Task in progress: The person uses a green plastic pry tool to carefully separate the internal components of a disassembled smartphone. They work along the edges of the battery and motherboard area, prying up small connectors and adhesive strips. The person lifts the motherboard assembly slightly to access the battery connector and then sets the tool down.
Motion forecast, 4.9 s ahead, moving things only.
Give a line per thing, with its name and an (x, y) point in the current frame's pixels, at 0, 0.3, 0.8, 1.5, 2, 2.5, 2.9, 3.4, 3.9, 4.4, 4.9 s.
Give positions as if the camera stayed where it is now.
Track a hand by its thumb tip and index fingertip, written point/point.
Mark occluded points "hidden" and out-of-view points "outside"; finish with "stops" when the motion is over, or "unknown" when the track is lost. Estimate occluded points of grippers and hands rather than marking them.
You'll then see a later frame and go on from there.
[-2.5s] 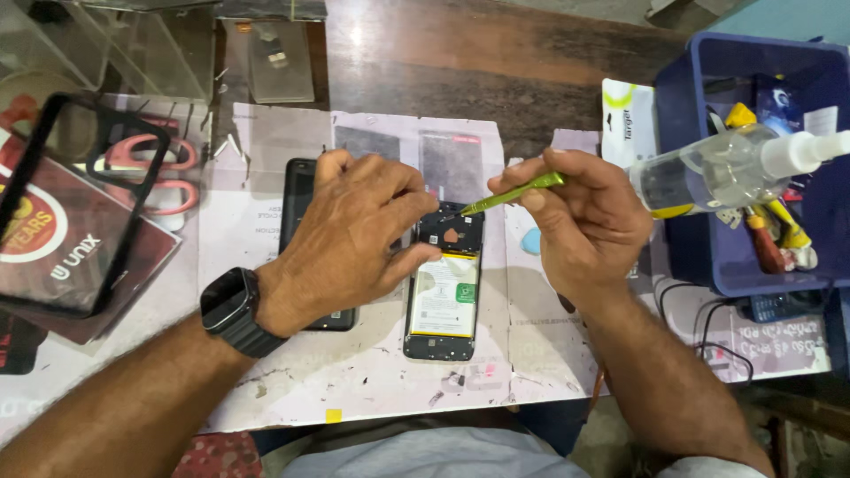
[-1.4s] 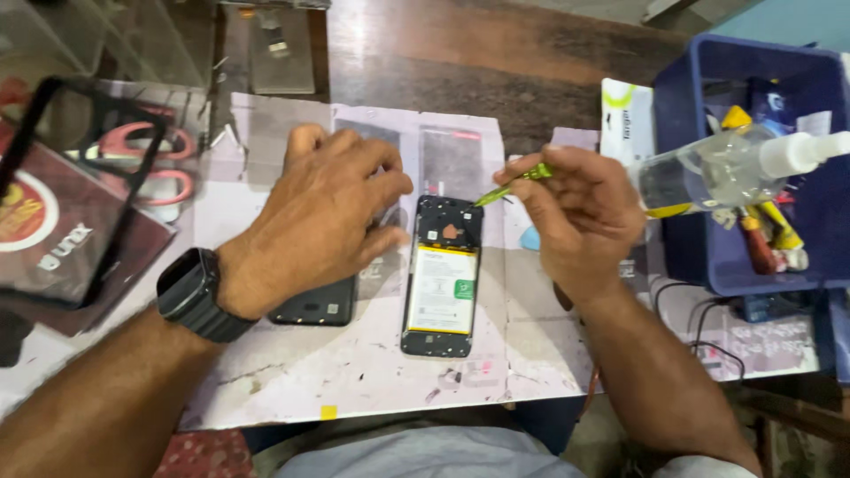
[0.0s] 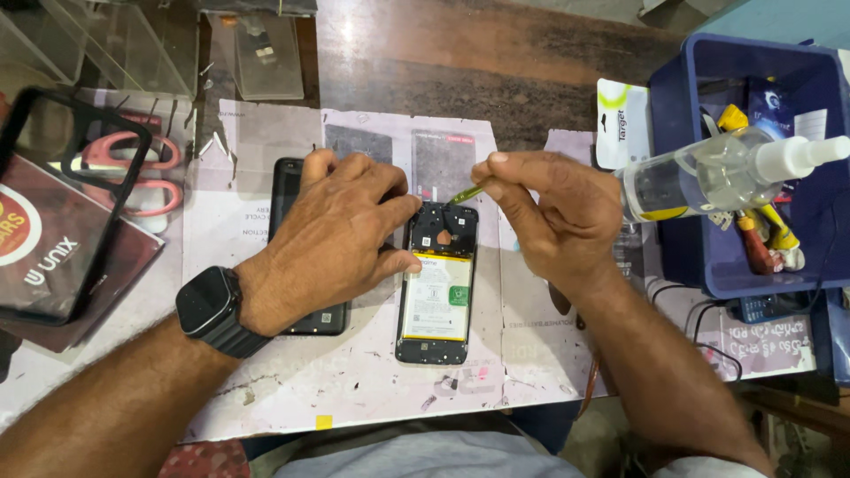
left hand: (415, 275)/(416, 210) (415, 273)/(417, 206) (416, 275)/(416, 208) (415, 276)/(416, 207) (415, 276)/(417, 206) (415, 274)/(417, 207) (415, 275)/(417, 208) (416, 275)/(415, 208) (415, 276)/(417, 210) (420, 268)/(421, 205) (419, 237)/(408, 227)
right hand: (488, 181)/(492, 165) (485, 191)/(487, 168) (488, 193)/(495, 169) (483, 197)/(489, 171) (483, 201)/(490, 175) (481, 208)/(489, 177) (490, 194)/(493, 164) (491, 195)/(490, 165) (491, 195)/(496, 160) (502, 188)/(512, 154) (492, 204)/(504, 170)

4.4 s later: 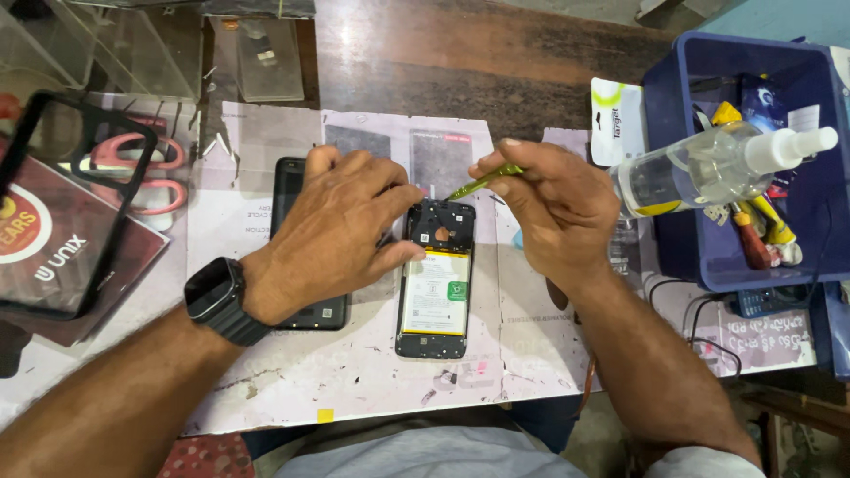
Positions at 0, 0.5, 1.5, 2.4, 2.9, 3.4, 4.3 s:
green precision screwdriver: (482, 182) (464, 198) (458, 186) (459, 187) (433, 202) (446, 199) (446, 202)
left hand: (419, 262)/(420, 200) (417, 231)/(407, 221) (415, 262)/(401, 210) (413, 270)/(399, 218) (412, 277)/(403, 223) (415, 281)/(413, 213) (417, 282)/(410, 217)
right hand: (498, 183)/(507, 148) (489, 198)/(499, 163) (472, 191)/(483, 158) (474, 189)/(483, 160) (445, 210)/(446, 180) (457, 202)/(467, 173) (457, 206)/(460, 179)

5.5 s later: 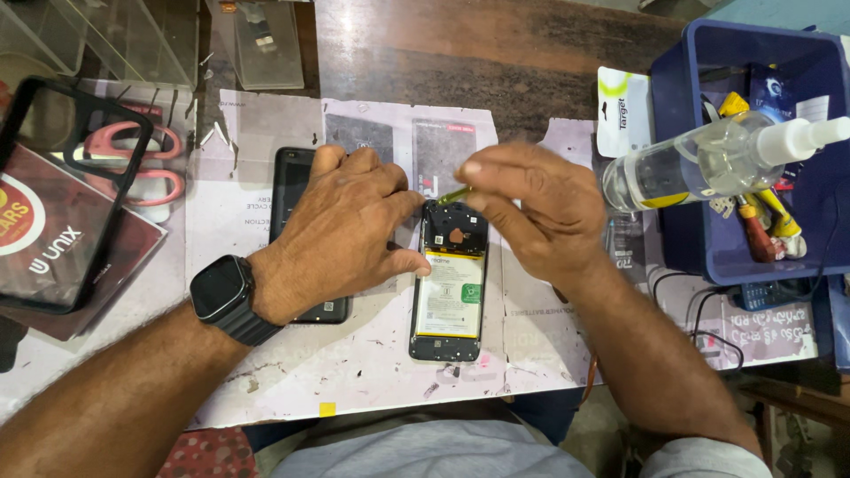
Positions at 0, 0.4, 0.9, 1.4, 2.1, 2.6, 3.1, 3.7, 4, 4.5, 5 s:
green precision screwdriver: (457, 194) (458, 193) (461, 191) (462, 188) (463, 189) (459, 194) (467, 183) (479, 181) (473, 192) (477, 189) (466, 198)
left hand: (423, 279)/(415, 209) (422, 277)/(417, 207) (422, 279)/(417, 209) (421, 280)/(415, 208) (423, 279)/(417, 207) (423, 279)/(419, 204) (421, 279)/(418, 205) (424, 260)/(419, 202) (426, 235)/(416, 220) (324, 243)/(312, 220) (421, 279)/(420, 204)
right hand: (469, 202)/(468, 177) (467, 200)/(470, 171) (469, 199)/(469, 165) (471, 193)/(472, 156) (474, 191)/(470, 161) (468, 206)/(470, 170) (480, 186)/(475, 151) (498, 183)/(500, 146) (496, 193)/(500, 157) (493, 186)/(501, 150) (478, 195)/(486, 162)

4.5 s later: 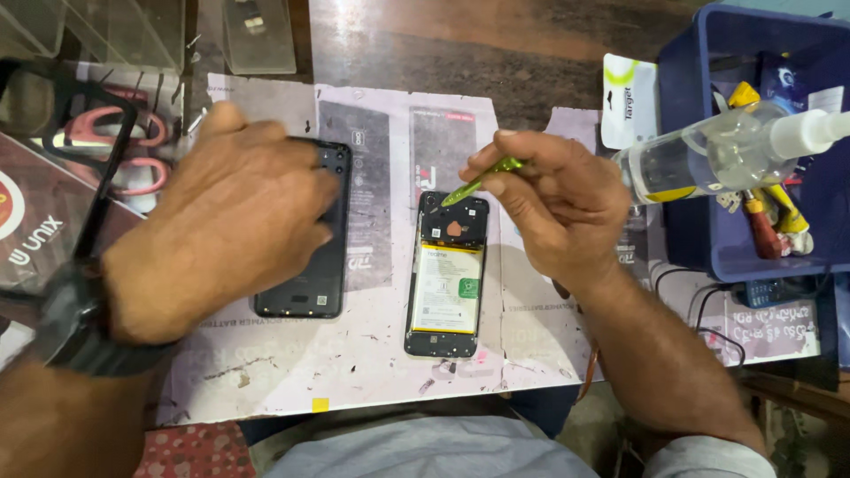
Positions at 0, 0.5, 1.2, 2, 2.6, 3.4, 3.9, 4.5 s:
green precision screwdriver: (478, 183) (467, 192) (462, 219) (452, 211) (458, 208) (467, 202) (466, 202) (463, 212)
left hand: (320, 237)/(308, 213) (419, 274)/(419, 198) (419, 277)/(417, 199) (418, 272)/(419, 198) (418, 277)/(419, 198) (424, 270)/(426, 191) stops
right hand: (495, 180)/(504, 143) (479, 189)/(488, 156) (469, 229)/(475, 199) (464, 214)/(467, 193) (467, 216)/(467, 189) (483, 204)/(478, 178) (480, 209)/(478, 181) (478, 219)/(469, 195)

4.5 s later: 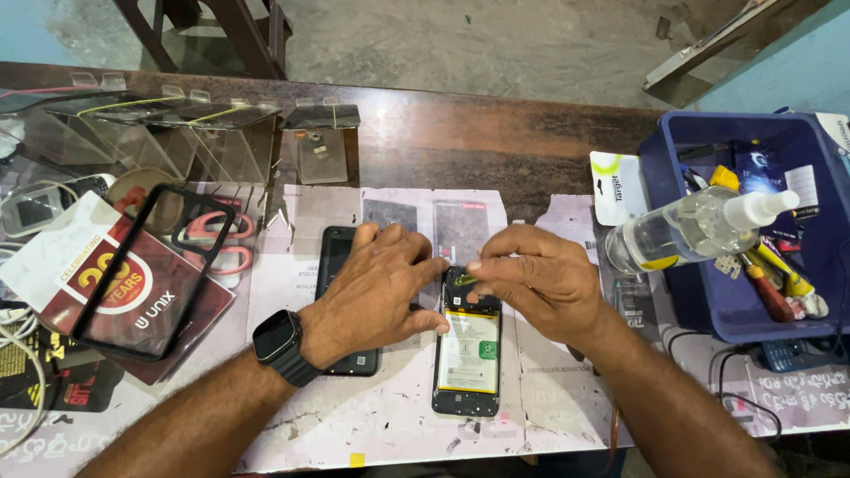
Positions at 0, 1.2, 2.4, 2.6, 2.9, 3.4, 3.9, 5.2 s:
left hand: (444, 338)/(443, 267) (439, 336)/(441, 269) (441, 340)/(439, 271) (440, 324)/(437, 272) (441, 299)/(433, 290) (377, 303)/(370, 283) (436, 345)/(442, 276) (439, 350)/(440, 273)
right hand: (483, 285)/(472, 265) (477, 282)/(470, 259) (479, 272)/(472, 246) (486, 269)/(482, 243) (490, 277)/(489, 247) (472, 282)/(474, 252) (473, 282)/(476, 251) (475, 296)/(470, 274)

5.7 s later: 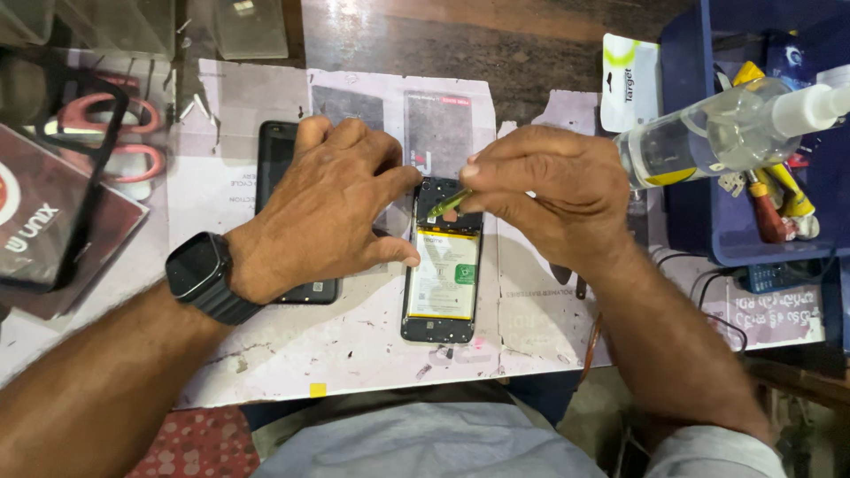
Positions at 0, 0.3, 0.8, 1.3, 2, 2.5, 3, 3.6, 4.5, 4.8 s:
green precision screwdriver: (453, 202) (449, 203) (468, 212) (457, 210) (448, 207) (445, 213) (447, 216) (446, 216) (446, 211) (462, 198)
right hand: (464, 203)/(463, 172) (464, 208)/(462, 187) (472, 222)/(487, 192) (473, 230)/(478, 197) (461, 210)/(456, 184) (459, 230)/(459, 199) (459, 224)/(453, 197) (459, 221)/(455, 195) (462, 215)/(462, 191) (476, 201)/(477, 170)

